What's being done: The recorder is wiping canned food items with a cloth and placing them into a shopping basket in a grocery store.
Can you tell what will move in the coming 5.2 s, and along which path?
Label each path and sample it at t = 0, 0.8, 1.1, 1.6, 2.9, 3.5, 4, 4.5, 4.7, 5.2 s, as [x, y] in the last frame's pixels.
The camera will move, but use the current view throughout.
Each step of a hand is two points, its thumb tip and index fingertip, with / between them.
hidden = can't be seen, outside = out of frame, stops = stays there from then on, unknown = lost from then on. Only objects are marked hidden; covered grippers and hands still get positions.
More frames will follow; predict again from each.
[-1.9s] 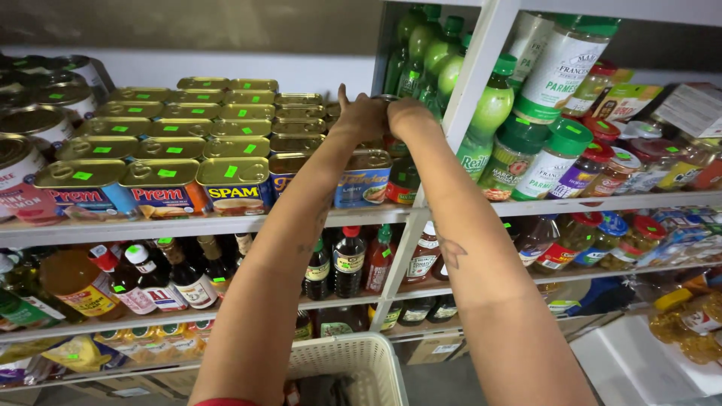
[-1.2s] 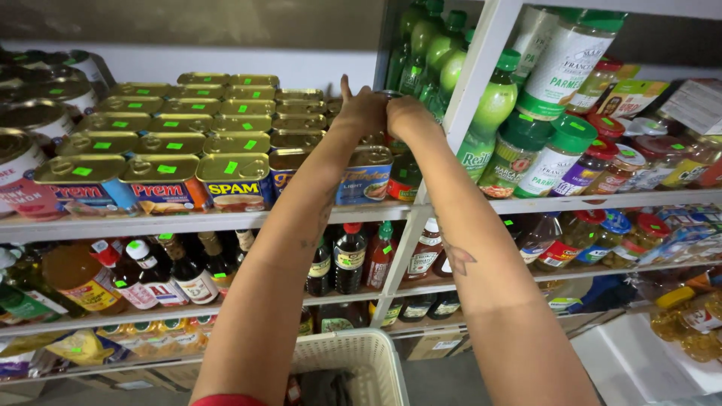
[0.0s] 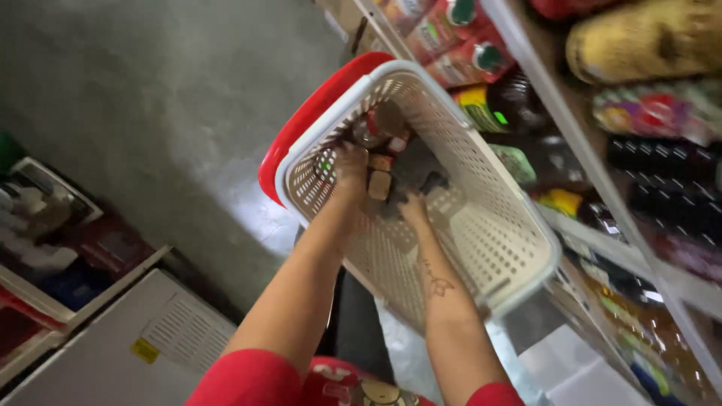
grey cloth: [415, 175] [448, 189] [500, 198] outside outside outside outside outside outside outside
short red and green pull-tab can: hidden [424, 153] [437, 174] [642, 186] outside outside outside outside outside outside
left hand: [362, 154]/[357, 150] [414, 134]/[425, 146] [432, 149]/[444, 166] outside/[670, 168] outside outside outside outside outside outside
right hand: [398, 204]/[406, 191] [460, 193]/[467, 198] [530, 210]/[530, 197] [719, 191]/outside outside outside outside outside outside outside

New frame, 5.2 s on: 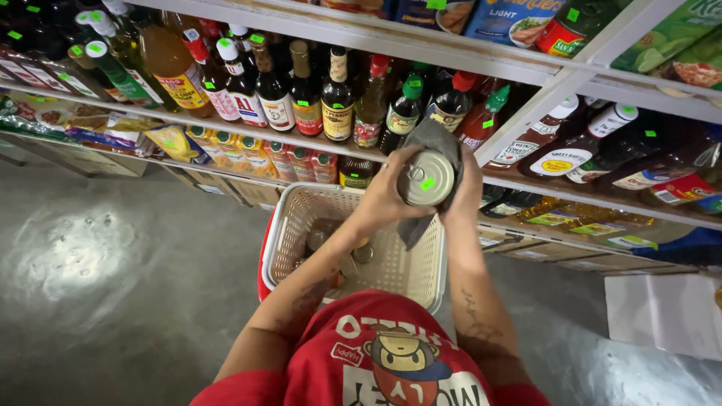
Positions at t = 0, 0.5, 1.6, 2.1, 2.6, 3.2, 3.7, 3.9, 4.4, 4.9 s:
grey cloth: [434, 144] [439, 123] [453, 161] [441, 147] [443, 141] [414, 164] [452, 147] [437, 137] [479, 141] [481, 157]
short red and green pull-tab can: [426, 178] [429, 165] [427, 168] [416, 168] [422, 167] [409, 141] [408, 143] [419, 155] [437, 160] [436, 157]
left hand: [436, 214]/[419, 144] [442, 194]/[416, 133] [434, 210]/[420, 128] [427, 199]/[405, 119] [428, 197]/[409, 112] [417, 173]/[406, 113] [432, 172]/[399, 119] [433, 154]/[419, 137] [443, 166]/[428, 137] [447, 189]/[425, 123]
right hand: [465, 143]/[454, 134] [467, 162]/[460, 149] [470, 152]/[453, 142] [433, 152]/[444, 148] [429, 145]/[446, 145] [413, 173]/[414, 164] [456, 154]/[459, 133] [423, 162]/[449, 135] [477, 154]/[462, 137] [506, 140]/[482, 136]

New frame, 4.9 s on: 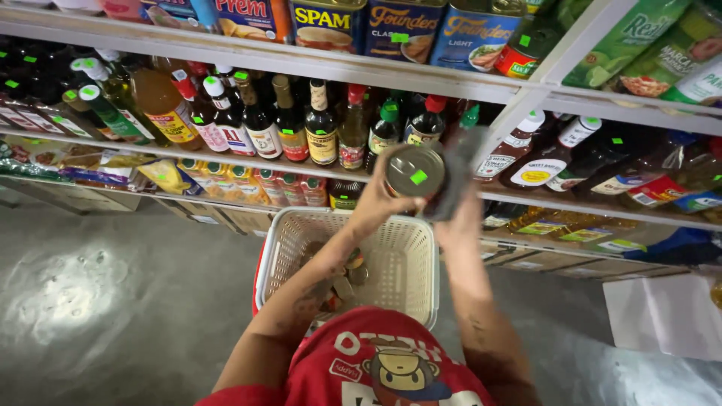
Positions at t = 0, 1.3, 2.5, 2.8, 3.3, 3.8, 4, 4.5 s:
grey cloth: [457, 171] [447, 144] [442, 161] [438, 175] [434, 178] [430, 183] [441, 174] [433, 168]
short red and green pull-tab can: [414, 174] [405, 172] [402, 172] [404, 175] [403, 174] [398, 166] [390, 164] [402, 181]
left hand: [426, 204]/[402, 143] [425, 207]/[393, 143] [416, 178]/[387, 145] [419, 198]/[385, 139] [419, 192]/[386, 137] [415, 202]/[382, 143] [412, 200]/[375, 136] [415, 209]/[400, 150]
right hand: [478, 154]/[456, 152] [443, 161]/[454, 149] [435, 165]/[442, 153] [441, 170]/[429, 159] [442, 158]/[425, 154] [443, 156]/[419, 169] [413, 150]/[417, 139] [422, 150]/[445, 138]

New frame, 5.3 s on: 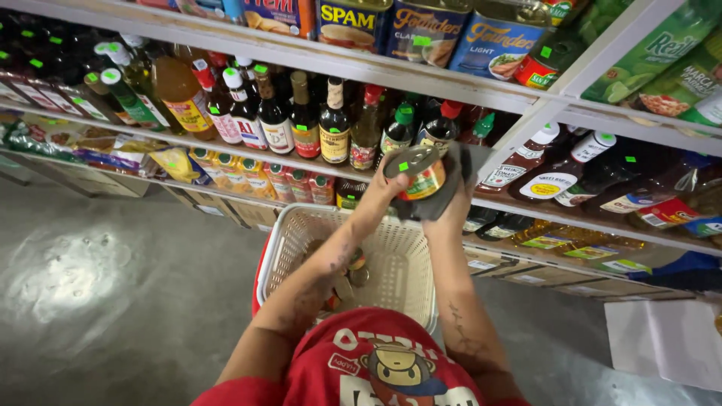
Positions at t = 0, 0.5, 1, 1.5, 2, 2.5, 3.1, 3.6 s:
grey cloth: [444, 189] [458, 159] [465, 164] [443, 160] [390, 220] [381, 268] stops
short red and green pull-tab can: [416, 175] [420, 183] [428, 187] [415, 176] [402, 165] [554, 2] outside [570, 16]
left hand: [414, 181]/[399, 147] [417, 185]/[409, 162] [420, 187]/[417, 165] [439, 209]/[410, 143] [421, 192]/[391, 140] [555, 34]/outside outside outside
right hand: [460, 162]/[458, 160] [480, 156]/[452, 153] [469, 168]/[472, 161] [440, 153]/[454, 143] [413, 191]/[402, 181] [535, 66]/outside [592, 6]/outside [567, 37]/outside

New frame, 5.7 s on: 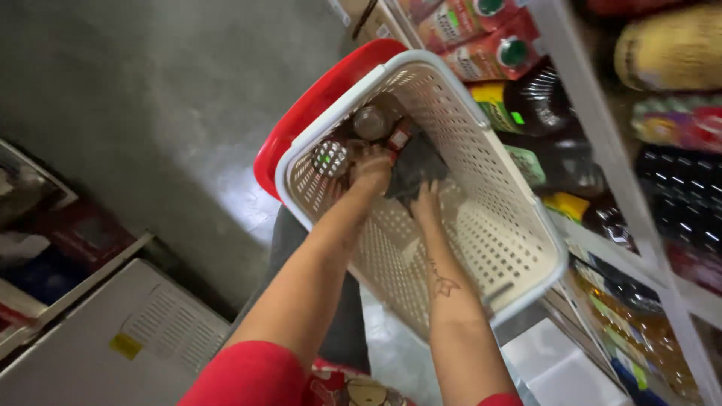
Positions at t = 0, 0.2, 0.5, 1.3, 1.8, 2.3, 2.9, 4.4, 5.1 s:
grey cloth: [415, 169] [415, 152] [411, 150] [538, 176] hidden hidden hidden hidden hidden
short red and green pull-tab can: hidden hidden hidden [451, 173] [643, 250] outside outside outside outside
left hand: [375, 152]/[369, 163] [395, 132]/[397, 113] [397, 121]/[396, 103] [457, 201]/[460, 148] [682, 286]/[651, 172] outside unknown
right hand: [407, 196]/[424, 165] [412, 164]/[416, 150] [419, 164]/[427, 141] [481, 160]/[502, 151] outside unknown

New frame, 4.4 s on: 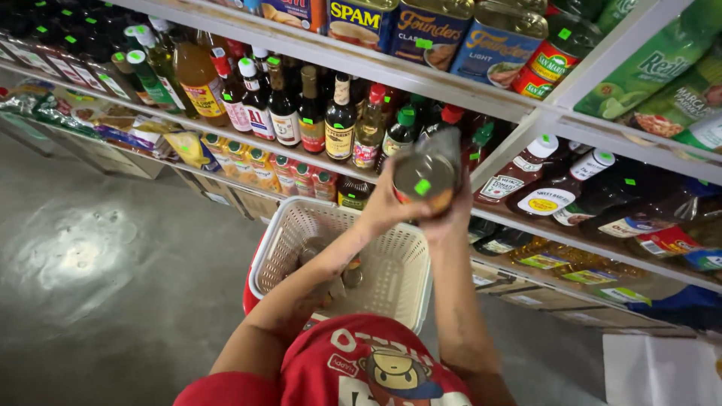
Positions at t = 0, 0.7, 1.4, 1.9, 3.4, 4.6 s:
grey cloth: [442, 149] [416, 148] [406, 199] [349, 272] hidden hidden
short red and green pull-tab can: [424, 183] [399, 180] [384, 154] [517, 4] outside outside
left hand: [439, 214]/[411, 151] [413, 211]/[397, 150] [400, 170]/[376, 136] [539, 42]/outside outside outside
right hand: [460, 162]/[444, 159] [401, 168]/[402, 161] [412, 191]/[411, 191] [499, 72]/outside outside outside

